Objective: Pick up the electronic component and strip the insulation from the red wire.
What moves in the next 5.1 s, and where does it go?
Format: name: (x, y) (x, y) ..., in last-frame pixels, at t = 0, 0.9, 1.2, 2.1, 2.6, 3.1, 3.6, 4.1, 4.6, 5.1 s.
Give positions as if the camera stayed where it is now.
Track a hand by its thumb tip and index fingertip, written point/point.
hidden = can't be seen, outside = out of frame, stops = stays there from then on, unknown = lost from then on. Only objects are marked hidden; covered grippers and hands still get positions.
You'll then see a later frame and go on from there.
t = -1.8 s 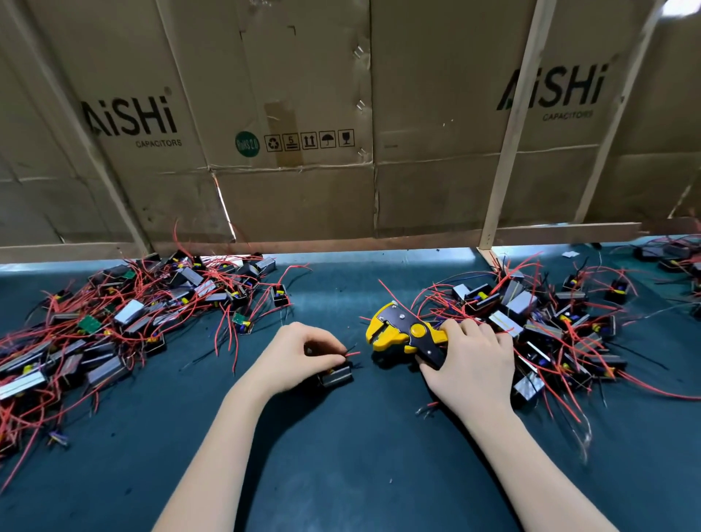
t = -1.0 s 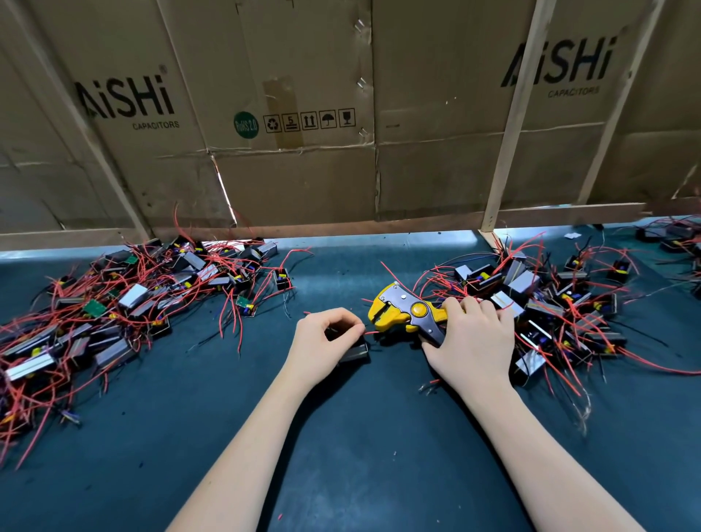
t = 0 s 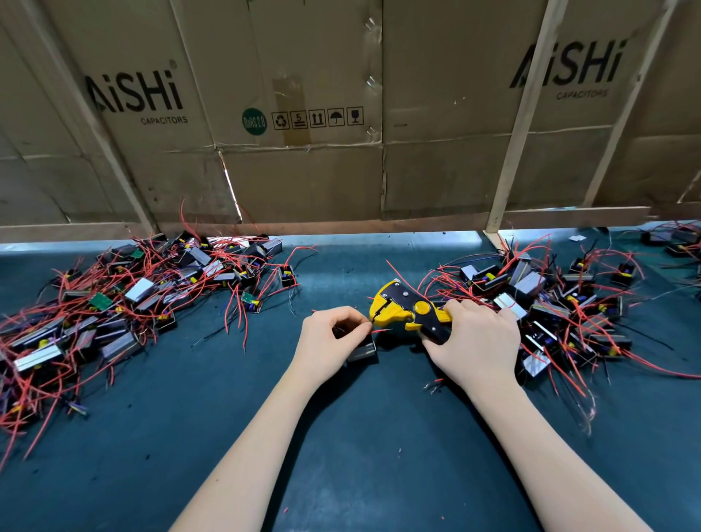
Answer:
black component with red wires: (361, 350) (360, 347) (361, 347) (361, 348) (357, 350) (460, 251) hidden hidden hidden hidden
left hand: (366, 328)/(367, 333) (366, 324)/(362, 330) (366, 324)/(363, 330) (365, 327)/(362, 332) (359, 328)/(357, 331) (452, 246)/(447, 225) (287, 270)/(298, 258) (278, 268)/(286, 274) (251, 260)/(251, 256) (269, 262)/(244, 273)
right hand: (425, 337)/(453, 334) (435, 331)/(467, 323) (426, 335)/(455, 323) (421, 333)/(449, 333) (425, 342)/(457, 327) (422, 348)/(451, 332) (416, 347)/(445, 332) (418, 351)/(444, 333) stops

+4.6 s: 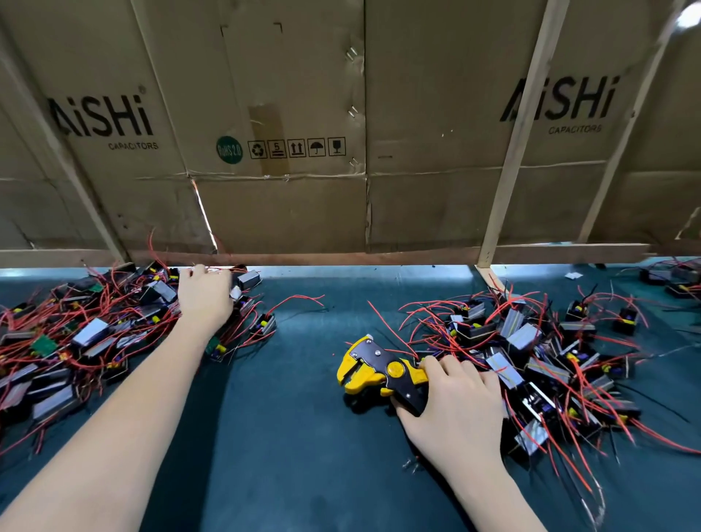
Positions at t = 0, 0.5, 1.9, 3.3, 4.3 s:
left hand: (223, 296)/(224, 291) (241, 299)/(214, 311) (253, 293)/(247, 279) (134, 319)/(128, 334) (145, 287)/(136, 294)

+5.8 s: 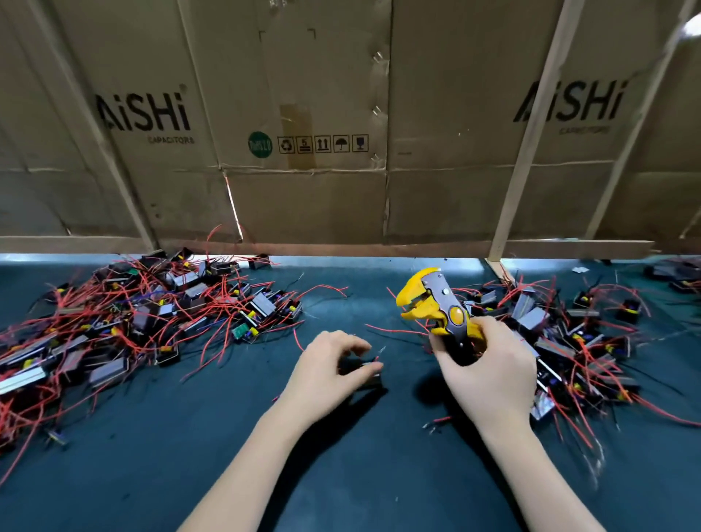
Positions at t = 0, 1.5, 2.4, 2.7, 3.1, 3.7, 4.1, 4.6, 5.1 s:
yellow and black wire stripper: (446, 312) (409, 349) (409, 350) (410, 351) (407, 351) (420, 351) (421, 350) (412, 350) (409, 354)
black component with red wires: (359, 371) (365, 388) (362, 386) (362, 386) (361, 386) (359, 394) (359, 392) stops
left hand: (381, 367)/(374, 352) (372, 374)/(371, 377) (370, 372)/(366, 375) (369, 372)/(367, 374) (369, 373)/(366, 374) (371, 383)/(374, 381) (370, 380)/(372, 378) (365, 367)/(366, 369) (363, 370)/(361, 371)
right hand: (436, 336)/(465, 337) (437, 374)/(452, 353) (430, 375)/(449, 367) (428, 379)/(450, 370) (430, 377)/(448, 368) (438, 376)/(460, 359) (438, 374)/(461, 362) (425, 376)/(449, 357) (424, 382)/(447, 375)

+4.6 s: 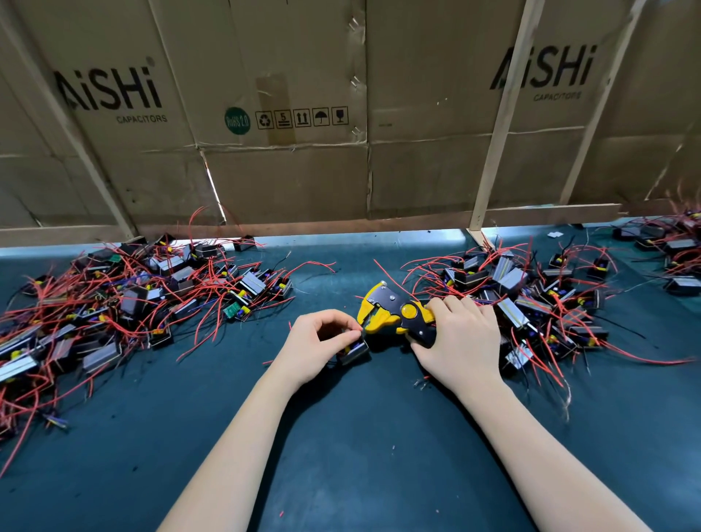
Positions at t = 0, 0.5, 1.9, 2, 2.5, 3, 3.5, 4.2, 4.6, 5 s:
yellow and black wire stripper: (401, 316) (398, 319) (425, 327) (423, 327) (427, 281) (442, 284) (420, 295) (433, 286) (432, 287) (420, 300)
black component with red wires: (353, 351) (351, 353) (466, 218) hidden hidden hidden hidden hidden hidden hidden
black component with red wires: hidden hidden hidden hidden hidden (113, 260) (342, 339) (344, 338) (349, 342) (322, 331)
left hand: (357, 334)/(358, 335) (355, 337)/(354, 338) (465, 233)/(461, 202) unknown
right hand: (415, 340)/(436, 320) (413, 345)/(434, 336) (420, 352)/(440, 330) (420, 352)/(439, 331) (407, 300)/(425, 306) (411, 315)/(412, 311) (397, 319)/(410, 325) (431, 305)/(460, 294) (436, 304)/(470, 295) (430, 320)/(466, 303)

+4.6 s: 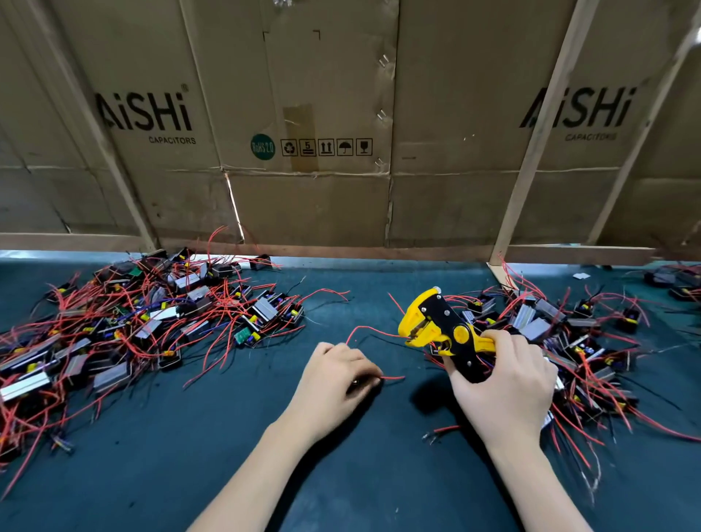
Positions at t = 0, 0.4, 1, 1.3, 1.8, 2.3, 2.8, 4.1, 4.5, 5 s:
yellow and black wire stripper: (448, 332) (435, 342) (432, 346) (429, 347) (427, 348) (420, 355) (427, 371) (409, 366) stops
black component with red wires: (357, 383) (331, 372) (335, 377) (334, 376) (333, 378) (307, 364) (517, 275) hidden hidden hidden
left hand: (376, 373)/(380, 366) (361, 365)/(367, 371) (364, 368)/(373, 373) (363, 368)/(371, 374) (362, 368)/(371, 375) (326, 362)/(321, 364) (490, 300)/(481, 252) (241, 309)/(237, 289) (266, 307)/(267, 299) (288, 288)/(285, 298)
right hand: (451, 352)/(487, 343) (443, 365)/(483, 351) (436, 368)/(475, 361) (432, 372)/(467, 367) (426, 373)/(467, 385) (427, 380)/(464, 361) (412, 391)/(443, 371) (414, 391)/(444, 366) (412, 387)/(442, 366) (414, 394)/(443, 368)

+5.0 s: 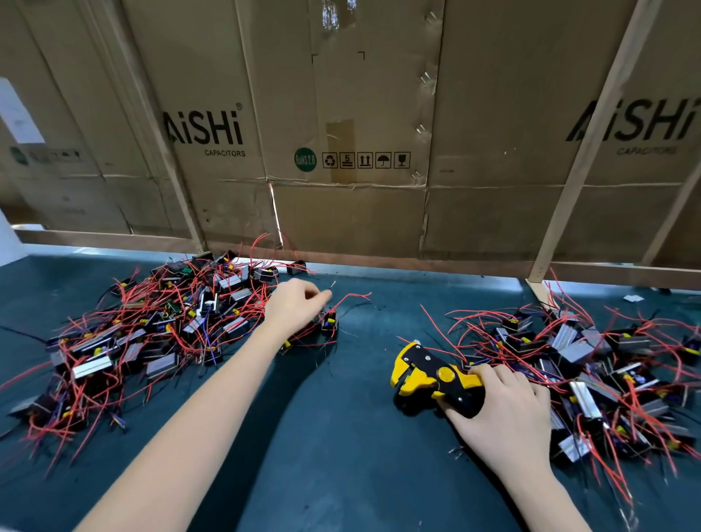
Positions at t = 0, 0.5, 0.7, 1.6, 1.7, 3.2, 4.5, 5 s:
yellow and black wire stripper: (438, 377) (439, 379) (438, 378) (439, 377) (438, 379) (464, 356) (460, 360) (451, 367)
black component with red wires: hidden hidden hidden hidden hidden (386, 374) (397, 382) (395, 397)
left hand: (323, 294)/(319, 303) (274, 299)/(271, 294) (274, 306)/(257, 299) (295, 294)/(283, 293) (300, 301)/(286, 306) (400, 374)/(403, 375) (409, 369)/(413, 376) (408, 379)/(407, 385)
right hand: (443, 408)/(474, 384) (444, 411)/(474, 385) (445, 410)/(474, 384) (442, 409)/(473, 385) (442, 410)/(473, 386) (465, 369)/(504, 366) (470, 389)/(507, 379) (459, 388)/(497, 385)

